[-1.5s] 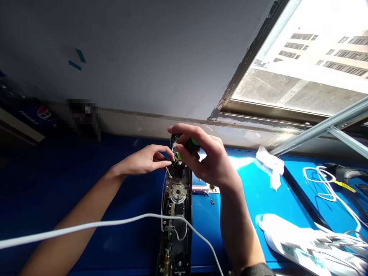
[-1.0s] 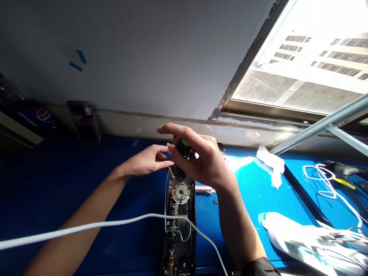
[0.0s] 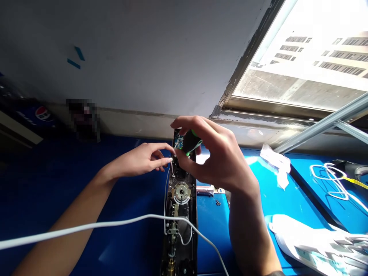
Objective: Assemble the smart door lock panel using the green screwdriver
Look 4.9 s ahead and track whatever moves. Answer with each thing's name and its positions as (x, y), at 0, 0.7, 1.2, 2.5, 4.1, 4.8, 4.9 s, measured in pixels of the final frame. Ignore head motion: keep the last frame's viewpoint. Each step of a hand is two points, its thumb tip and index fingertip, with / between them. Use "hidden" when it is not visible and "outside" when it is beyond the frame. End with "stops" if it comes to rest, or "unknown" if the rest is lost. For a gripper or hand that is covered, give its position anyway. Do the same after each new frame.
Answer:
green and black screwdriver: (190, 143) (192, 142) (193, 142) (193, 139) (251, 155) (243, 141) (231, 140)
left hand: (174, 160)/(176, 156) (176, 163)/(177, 160) (177, 158)/(177, 157) (178, 157)/(179, 158) (210, 172)/(215, 180) (191, 155)/(196, 156) (187, 158)/(193, 159)
right hand: (184, 151)/(171, 130) (188, 149)/(174, 129) (188, 145)/(175, 131) (190, 143)/(178, 125) (248, 158)/(239, 142) (238, 144)/(234, 128) (227, 144)/(220, 129)

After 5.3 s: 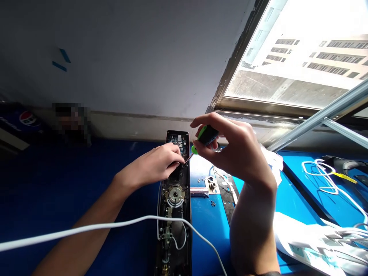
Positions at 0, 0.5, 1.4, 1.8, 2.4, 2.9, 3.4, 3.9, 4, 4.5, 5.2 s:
left hand: (178, 163)/(183, 170) (179, 165)/(182, 171) (183, 169)/(178, 151) (184, 170)/(182, 147) (182, 170)/(182, 150) (183, 171)/(183, 152) (181, 170)/(182, 151) (182, 171)/(181, 153) stops
right hand: (202, 143)/(191, 133) (199, 144)/(188, 132) (188, 145)/(189, 131) (190, 145)/(181, 137) (191, 147)/(183, 130) (198, 149)/(187, 130) (192, 144)/(190, 134) (195, 148)/(183, 131) (193, 145)/(186, 131) (196, 146)/(185, 130) (197, 150)/(185, 131)

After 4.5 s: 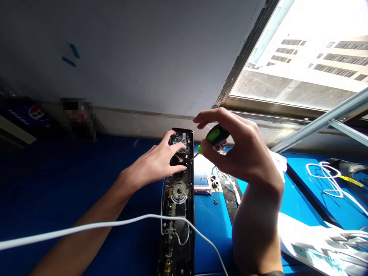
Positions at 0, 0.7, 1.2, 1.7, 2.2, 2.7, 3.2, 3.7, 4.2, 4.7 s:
green and black screwdriver: (211, 140) (210, 138) (211, 136) (222, 129) (248, 129) (245, 152) (253, 152) (253, 147) (221, 126) (211, 126)
left hand: (185, 168)/(186, 152) (185, 167)/(186, 152) (182, 168)/(184, 150) (187, 165)/(188, 153) (190, 159)/(193, 160) (209, 174)/(208, 182) (206, 171)/(209, 179) (210, 161)/(214, 163) (180, 155)/(186, 146) (183, 159)/(191, 153)
right hand: (204, 143)/(194, 126) (205, 147)/(194, 127) (202, 140)/(196, 126) (211, 133)/(208, 119) (238, 131)/(240, 117) (237, 154)/(236, 146) (246, 155)/(243, 147) (247, 151)/(241, 138) (213, 130)/(208, 117) (205, 130)/(204, 120)

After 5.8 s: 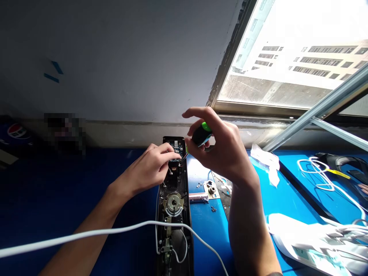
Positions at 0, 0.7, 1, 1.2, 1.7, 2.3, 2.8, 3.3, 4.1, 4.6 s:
left hand: (165, 161)/(181, 161) (178, 173)/(181, 158) stops
right hand: (191, 139)/(182, 119) (183, 140)/(181, 126) (193, 140)/(181, 129) (180, 136)/(185, 123) (184, 137)/(180, 126) (194, 143)/(180, 120) (191, 140)/(186, 126) (194, 143)/(182, 124) (194, 144)/(182, 121) (196, 143)/(181, 121)

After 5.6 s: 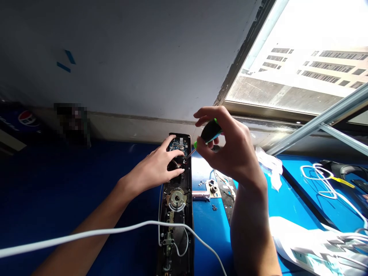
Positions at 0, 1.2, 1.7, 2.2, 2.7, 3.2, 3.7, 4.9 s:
green and black screwdriver: (208, 134) (243, 143) (249, 152) (251, 151) (226, 131) (190, 126) (177, 127) (179, 135)
left hand: (184, 170)/(184, 157) (206, 175)/(205, 180) (205, 175)/(209, 182) (206, 174)/(210, 183) (171, 156)/(175, 155) (164, 160)/(171, 159) (164, 161)/(173, 158) (169, 164)/(169, 150)
right hand: (202, 140)/(194, 120) (236, 148)/(230, 132) (246, 158)/(236, 142) (246, 158)/(237, 142) (218, 142)/(224, 110) (185, 132)/(181, 107) (174, 134)/(170, 112) (176, 140)/(164, 127)

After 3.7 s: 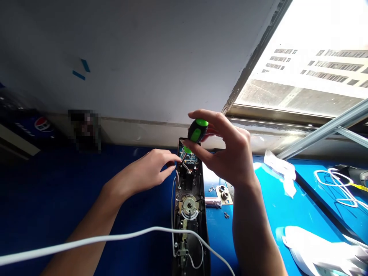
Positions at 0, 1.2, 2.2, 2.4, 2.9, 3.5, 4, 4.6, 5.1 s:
green and black screwdriver: (195, 134) (197, 142) (192, 140) (195, 140) (194, 141) (193, 140) (193, 140) (195, 139) (197, 140)
left hand: (176, 167)/(184, 164) (182, 170)/(181, 155) (182, 170)/(182, 156) (183, 169)/(183, 155) (183, 169)/(183, 156) (183, 169)/(184, 155) (183, 170)/(183, 154) (184, 170)/(183, 156) (182, 170)/(183, 152)
right hand: (192, 141)/(188, 119) (193, 147)/(181, 134) (191, 151)/(175, 127) (190, 144)/(180, 129) (190, 148)/(178, 130) (192, 150)/(177, 127) (186, 146)/(181, 133) (190, 149)/(181, 130) (193, 144)/(184, 129)

